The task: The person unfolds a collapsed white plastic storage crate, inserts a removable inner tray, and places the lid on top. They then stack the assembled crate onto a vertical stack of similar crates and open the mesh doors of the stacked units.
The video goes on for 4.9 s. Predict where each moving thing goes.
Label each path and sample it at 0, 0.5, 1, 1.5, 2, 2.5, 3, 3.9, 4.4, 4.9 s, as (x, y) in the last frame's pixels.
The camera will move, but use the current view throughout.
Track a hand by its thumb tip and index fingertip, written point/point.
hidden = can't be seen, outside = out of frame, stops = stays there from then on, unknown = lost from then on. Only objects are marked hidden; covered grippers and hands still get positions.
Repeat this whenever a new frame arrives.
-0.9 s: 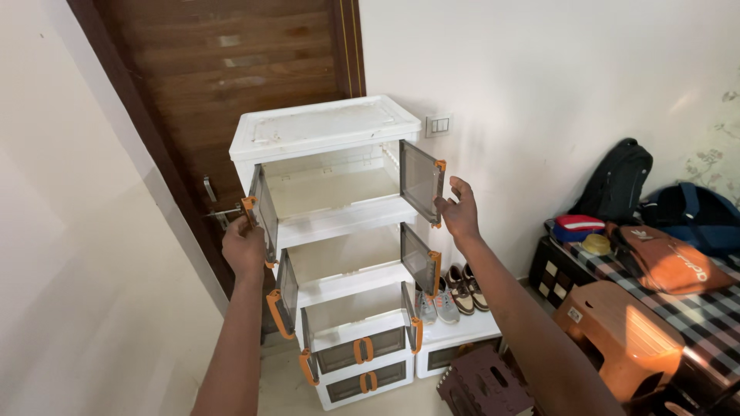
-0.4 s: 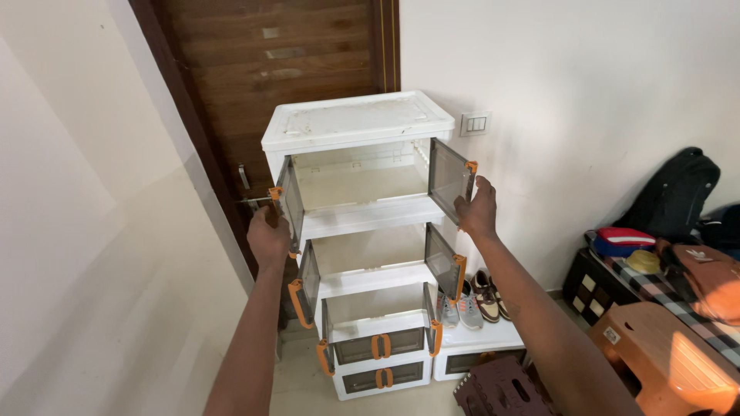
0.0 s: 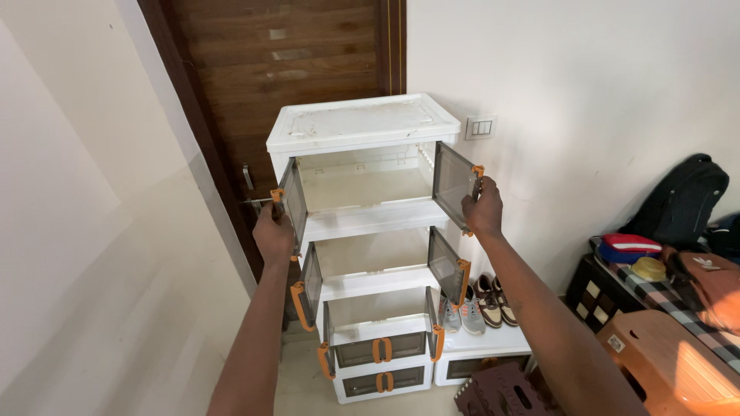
translucent crate door with orange handle: (293, 206) (294, 203) (293, 202) (298, 203) (309, 198) (337, 188) (338, 186) (338, 189) (332, 191) (332, 191)
translucent crate door with orange handle: (457, 186) (451, 186) (448, 187) (438, 191) (419, 186) (423, 178) (421, 175) (421, 178) (411, 182) (411, 182)
left hand: (284, 214)/(275, 203) (292, 216)/(283, 203) (296, 220)/(286, 205) (314, 217)/(295, 205) (334, 210)/(318, 204) (367, 196)/(364, 193) (373, 185)/(369, 185) (371, 185)/(368, 184) (324, 239)/(321, 237) (316, 289)/(306, 284)
right hand: (468, 200)/(479, 185) (463, 196)/(467, 182) (457, 200)/(463, 180) (433, 207)/(445, 184) (394, 209)/(409, 203) (396, 193)/(398, 191) (391, 182)/(393, 182) (394, 183)/(395, 184) (429, 219)/(431, 218) (455, 270)/(461, 260)

